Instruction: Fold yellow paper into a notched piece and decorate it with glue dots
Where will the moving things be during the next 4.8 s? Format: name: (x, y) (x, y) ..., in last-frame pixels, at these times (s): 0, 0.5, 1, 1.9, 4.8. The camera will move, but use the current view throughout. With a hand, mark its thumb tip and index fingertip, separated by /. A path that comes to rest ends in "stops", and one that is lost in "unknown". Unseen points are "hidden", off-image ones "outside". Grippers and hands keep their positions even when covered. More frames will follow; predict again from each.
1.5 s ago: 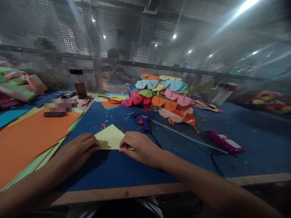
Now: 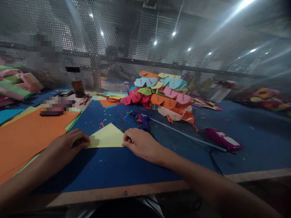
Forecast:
left hand: (89, 141)/(88, 143) (88, 140)/(89, 144) (85, 140)/(88, 145) (88, 144)/(90, 148) (95, 158)/(104, 155)
right hand: (124, 144)/(126, 144) (130, 142)/(127, 144) (134, 141)/(126, 144) (128, 146)/(127, 147) (125, 152)/(116, 149)

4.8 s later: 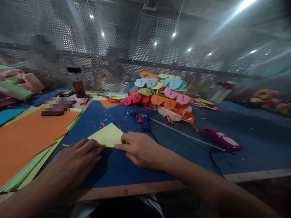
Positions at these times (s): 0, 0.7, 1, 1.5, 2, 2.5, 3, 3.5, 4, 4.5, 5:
left hand: (95, 157)/(104, 154) (84, 170)/(94, 157) (73, 171)/(86, 158) (75, 173)/(87, 158) (77, 165)/(86, 157) (73, 141)/(74, 145) (74, 141)/(73, 147) (73, 142)/(72, 147) (72, 142)/(69, 145) (65, 144)/(70, 143) (91, 165)/(102, 150)
right hand: (125, 151)/(117, 148) (137, 154)/(129, 148) (139, 153)/(130, 149) (139, 153)/(132, 150) (140, 151)/(133, 150) (140, 151)/(132, 149) (140, 151)/(132, 149) (140, 150)/(132, 148) (140, 150)/(132, 149) (140, 150)/(132, 149) (139, 153)/(132, 150)

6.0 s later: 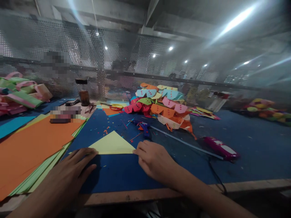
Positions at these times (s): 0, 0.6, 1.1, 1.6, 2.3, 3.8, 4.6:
left hand: (91, 168)/(99, 162) (98, 155)/(101, 154) (102, 150)/(102, 156) (102, 149)/(100, 155) (101, 147)/(99, 151) (105, 156)/(111, 151) (105, 157)/(113, 152)
right hand: (140, 157)/(137, 158) (124, 153)/(124, 153) (124, 152)/(125, 151) (124, 150)/(126, 151) (125, 149)/(126, 149) (126, 148)/(126, 149) (127, 154)/(116, 151)

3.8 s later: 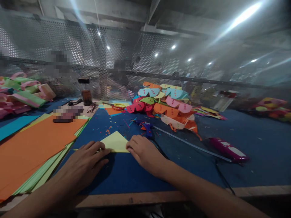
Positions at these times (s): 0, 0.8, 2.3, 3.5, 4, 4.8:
left hand: (107, 157)/(114, 151) (107, 157)/(116, 152) (106, 159)/(116, 152) (94, 167)/(105, 167) (87, 166)/(96, 159) (89, 166)/(96, 158)
right hand: (129, 149)/(128, 150) (130, 155)/(119, 151) (139, 158)/(130, 155) (140, 157)/(130, 154) (140, 156)/(130, 154) (143, 155)/(140, 156)

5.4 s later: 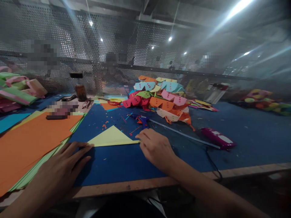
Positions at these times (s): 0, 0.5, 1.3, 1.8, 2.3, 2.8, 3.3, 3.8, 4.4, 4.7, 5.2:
left hand: (86, 158)/(94, 150) (85, 159)/(94, 153) (99, 144)/(98, 148) (100, 143)/(97, 147) (100, 142)/(99, 145) (98, 146)/(100, 150) (108, 156)/(112, 147) stops
right hand: (142, 140)/(137, 139) (125, 147)/(125, 144) (126, 145)/(126, 146) (125, 144)/(126, 146) (125, 142)/(126, 143) (125, 143)/(125, 142) (125, 143)/(125, 142) (117, 154)/(112, 145) (119, 154)/(115, 148) (121, 153)/(118, 148) (123, 161)/(120, 151)

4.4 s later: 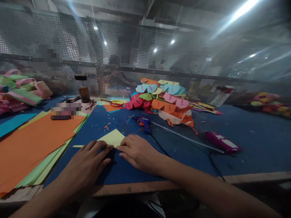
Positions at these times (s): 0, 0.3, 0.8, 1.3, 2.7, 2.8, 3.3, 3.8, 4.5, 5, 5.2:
folded yellow paper triangle: (115, 139) (115, 139) (115, 140) (115, 140) (115, 140) (115, 140) (115, 140) (112, 141) (114, 129) (116, 122) (119, 122)
left hand: (108, 157)/(114, 148) (108, 157)/(114, 149) (109, 158)/(113, 148) (105, 158)/(110, 154) (87, 162)/(94, 154) (89, 162)/(94, 150) (90, 164)/(94, 148) (91, 163)/(94, 146) (101, 148)/(103, 147) (116, 124)/(116, 130) (116, 122)/(113, 130)
right hand: (120, 155)/(116, 149) (122, 155)/(119, 149) (124, 163)/(121, 153) (127, 157)/(126, 152) (135, 151)/(132, 150) (136, 150)/(136, 152) (138, 148)/(140, 151) (117, 142)/(115, 132) (123, 127)/(120, 122) (124, 124)/(124, 116) (127, 118)/(127, 113)

